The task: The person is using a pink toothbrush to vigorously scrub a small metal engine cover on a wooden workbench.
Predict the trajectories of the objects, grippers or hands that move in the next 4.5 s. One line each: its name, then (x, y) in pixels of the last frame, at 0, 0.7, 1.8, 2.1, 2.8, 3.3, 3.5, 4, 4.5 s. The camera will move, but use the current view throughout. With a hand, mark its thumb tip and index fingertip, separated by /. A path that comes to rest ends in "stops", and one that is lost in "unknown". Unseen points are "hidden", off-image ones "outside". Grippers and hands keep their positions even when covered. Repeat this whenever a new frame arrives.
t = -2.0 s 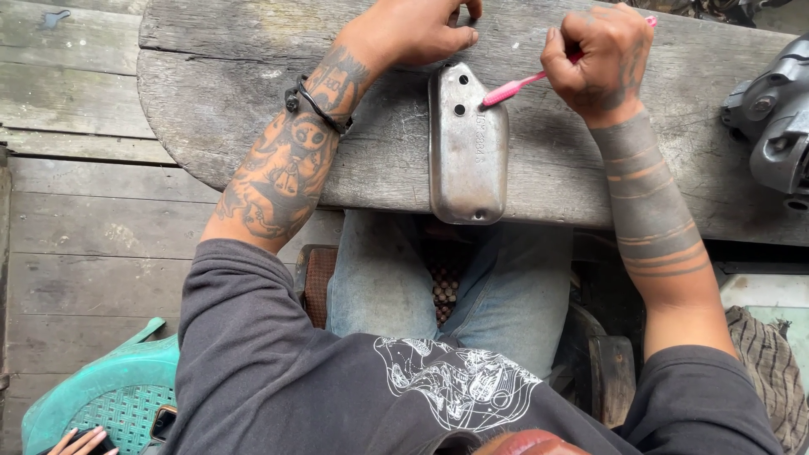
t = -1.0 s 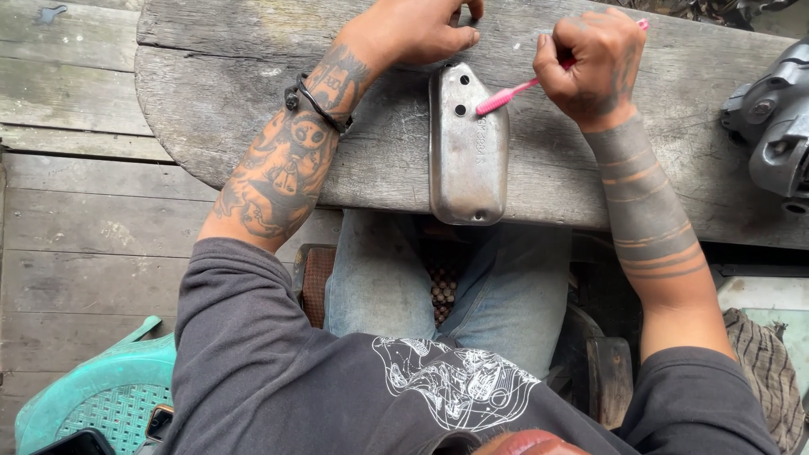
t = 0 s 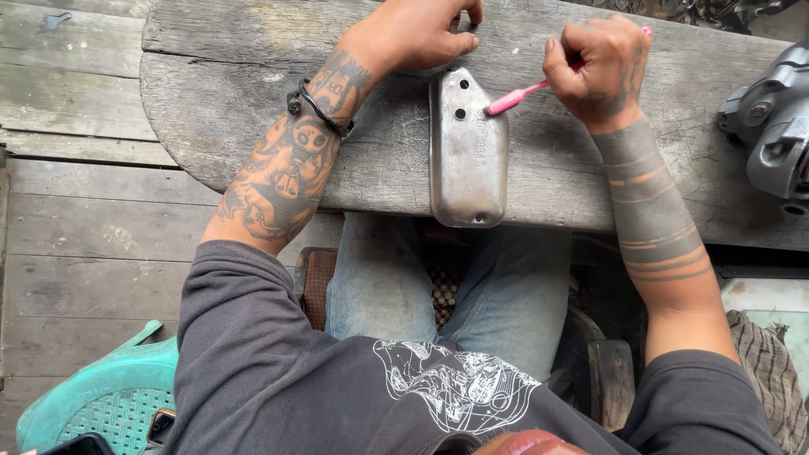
pink toothbrush: (532, 90) (523, 85) (497, 136) (529, 89) (492, 132) (499, 118) (518, 114) (510, 126) (495, 134)
right hand: (550, 40)/(583, 71) (530, 52)/(566, 79) (506, 76)/(547, 95) (531, 49)/(561, 77) (494, 85)/(532, 102) (501, 79)/(539, 98) (518, 67)/(553, 91) (507, 76)/(549, 99) (502, 76)/(542, 99)

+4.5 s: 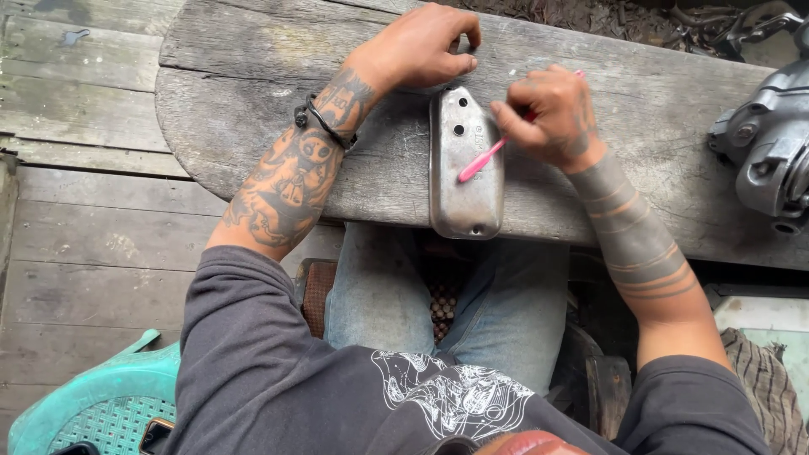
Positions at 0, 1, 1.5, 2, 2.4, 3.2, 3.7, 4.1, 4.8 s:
pink toothbrush: (494, 149) (491, 136) (497, 125) (506, 112) (497, 121) (496, 133) (497, 124) (502, 119) (526, 103)
right hand: (502, 94)/(539, 117) (501, 90)/(538, 113) (502, 87)/(540, 108) (510, 81)/(546, 104) (500, 86)/(531, 106) (493, 87)/(523, 103) (492, 86)/(528, 94) (511, 66)/(547, 98) (538, 49)/(565, 85)

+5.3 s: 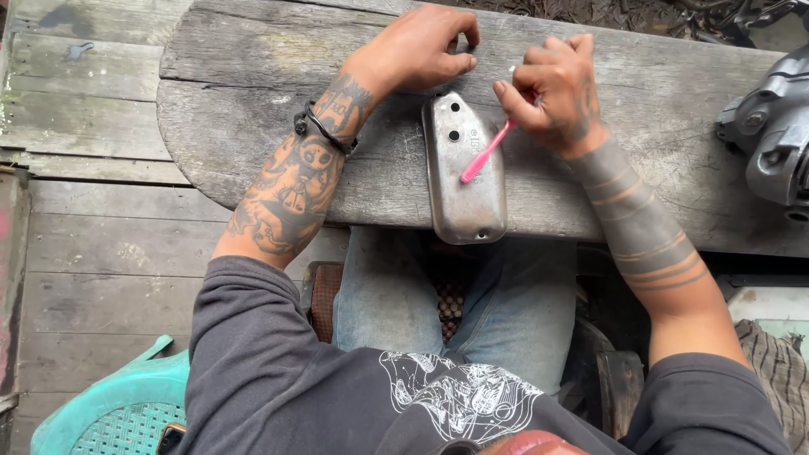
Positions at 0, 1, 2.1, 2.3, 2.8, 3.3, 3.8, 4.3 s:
pink toothbrush: (497, 140) (515, 98) (515, 97) (516, 99) (513, 100) (511, 112) (516, 107) (514, 101)
right hand: (503, 76)/(542, 99) (521, 50)/(559, 82) (526, 48)/(566, 82) (525, 51)/(563, 84) (526, 49)/(563, 84) (529, 55)/(565, 85) (532, 51)/(568, 86) (529, 49)/(569, 82)

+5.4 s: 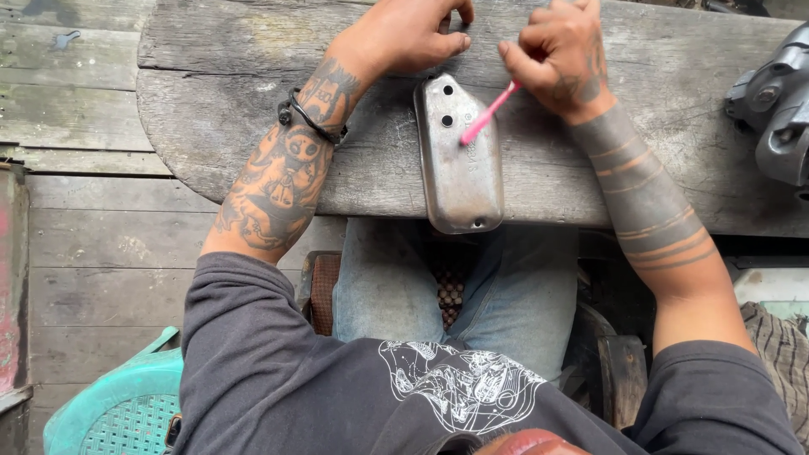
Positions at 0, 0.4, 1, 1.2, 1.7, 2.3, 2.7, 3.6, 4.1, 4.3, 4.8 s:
pink toothbrush: (498, 102) (496, 112) (500, 117) (497, 118) (498, 139) (498, 137) (497, 118) (501, 114) (509, 83) (498, 113) (501, 99)
right hand: (495, 59)/(541, 78) (496, 52)/(541, 76) (498, 54)/(541, 78) (491, 69)/(534, 88) (497, 69)/(539, 90) (492, 72)/(536, 91) (495, 64)/(539, 86) (513, 52)/(555, 75) (525, 33)/(567, 67) (508, 52)/(550, 79) (506, 55)/(550, 80)

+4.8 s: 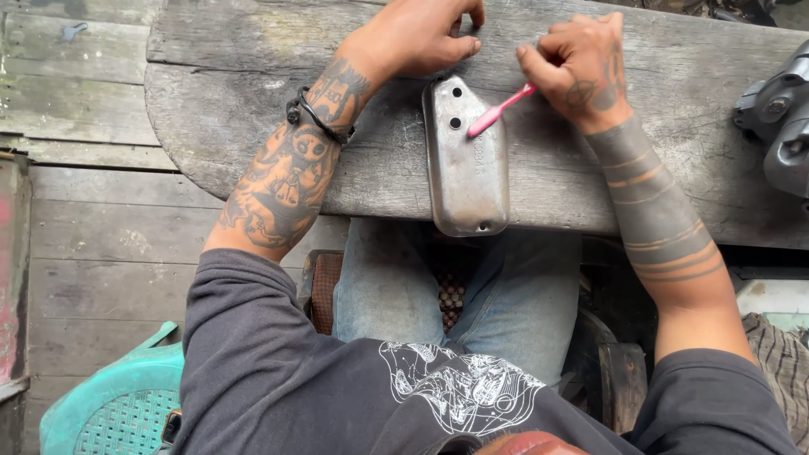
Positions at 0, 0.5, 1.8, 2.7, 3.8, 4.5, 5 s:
pink toothbrush: (511, 101) (522, 95) (526, 93) (528, 93) (527, 94) stops
right hand: (517, 56)/(562, 83) (531, 47)/(573, 79) (542, 38)/(587, 74) (552, 30)/(597, 68) (550, 28)/(593, 68) stops

